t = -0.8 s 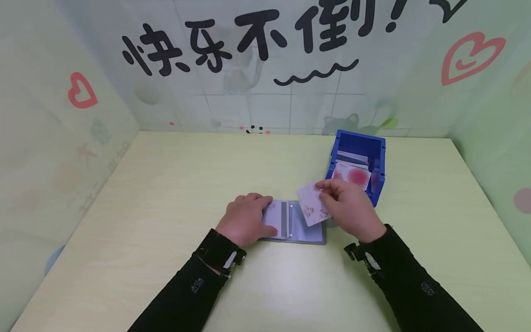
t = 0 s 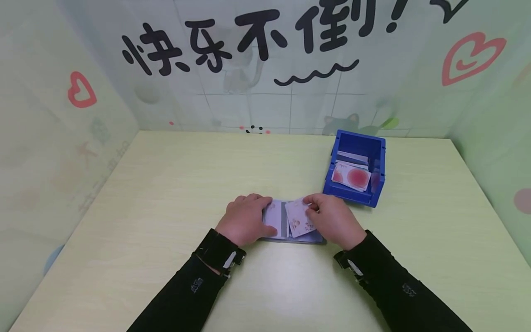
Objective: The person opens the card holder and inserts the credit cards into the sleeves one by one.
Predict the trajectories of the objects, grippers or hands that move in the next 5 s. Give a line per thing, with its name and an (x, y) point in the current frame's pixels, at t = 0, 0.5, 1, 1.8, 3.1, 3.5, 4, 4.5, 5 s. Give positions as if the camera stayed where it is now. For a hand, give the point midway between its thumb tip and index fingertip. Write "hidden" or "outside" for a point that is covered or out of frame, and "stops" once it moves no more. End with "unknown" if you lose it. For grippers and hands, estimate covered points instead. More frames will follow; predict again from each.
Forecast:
pale floral card: (300, 218) (286, 219) (283, 220) (277, 221) (279, 225) stops
white card with red circles: (352, 176) (352, 176) (352, 176) (352, 176) (341, 173) (340, 173) (342, 175) (350, 169) (342, 170)
right hand: (298, 206) (291, 212) (288, 215) (282, 220) (344, 173) (344, 171) (343, 170) (348, 162) (341, 160)

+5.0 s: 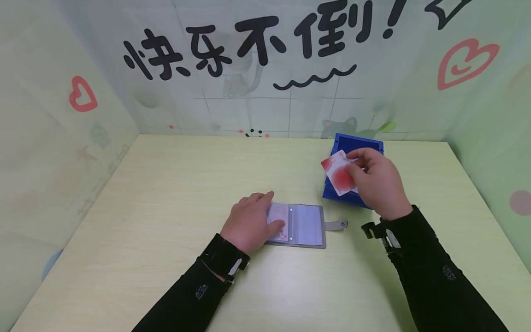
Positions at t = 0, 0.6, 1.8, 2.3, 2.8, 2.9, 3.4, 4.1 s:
white card with red circles: (340, 172) (295, 204) (282, 219) (288, 219) (292, 220) (292, 220) (292, 221) (305, 224)
left hand: (275, 206) (283, 200) (277, 208) (282, 209) (284, 212) (283, 212) (285, 213) (291, 217)
right hand: (340, 163) (299, 198) (305, 207) (308, 205) (309, 204) stops

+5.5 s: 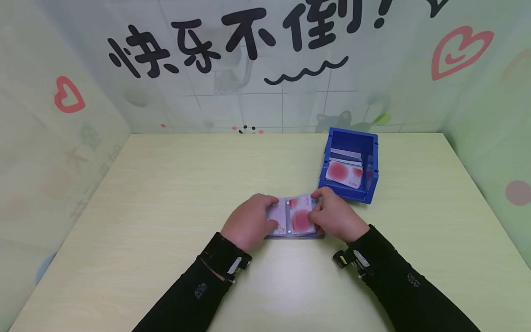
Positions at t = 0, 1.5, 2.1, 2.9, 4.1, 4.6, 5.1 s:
white card with red circles: (301, 215) (281, 215) stops
left hand: (274, 211) (267, 205) (266, 201) (267, 210) stops
right hand: (304, 206) (281, 218) (280, 223) (323, 182) (341, 168) stops

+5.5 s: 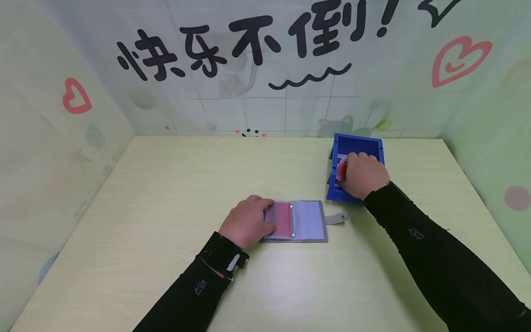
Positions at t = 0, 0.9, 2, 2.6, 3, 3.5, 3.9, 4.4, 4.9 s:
white card with red circles: (343, 169) (341, 177) (355, 161) (305, 216) (303, 219) (297, 222) (296, 218) (288, 220) (281, 221)
right hand: (340, 174) (340, 176) (351, 156) (305, 198) (301, 203) (297, 207) (297, 205) (292, 208) (287, 212)

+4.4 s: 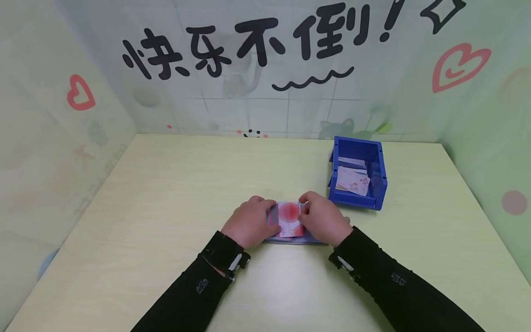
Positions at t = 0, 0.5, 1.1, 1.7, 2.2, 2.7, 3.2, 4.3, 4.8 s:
white card with red circles: (290, 219) (283, 221) (279, 221) (279, 222) (271, 220) (275, 218) hidden hidden hidden
left hand: (275, 214) (274, 214) (272, 214) (271, 204) (265, 198) (271, 196) (281, 201) (288, 220) (290, 220)
right hand: (294, 208) (289, 212) (283, 215) (278, 223) (298, 217) (301, 226) (297, 229) (311, 224) (295, 220)

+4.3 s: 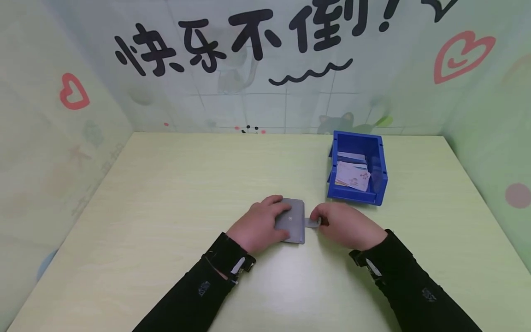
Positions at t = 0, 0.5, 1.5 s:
right hand: (310, 222) (294, 217) unknown

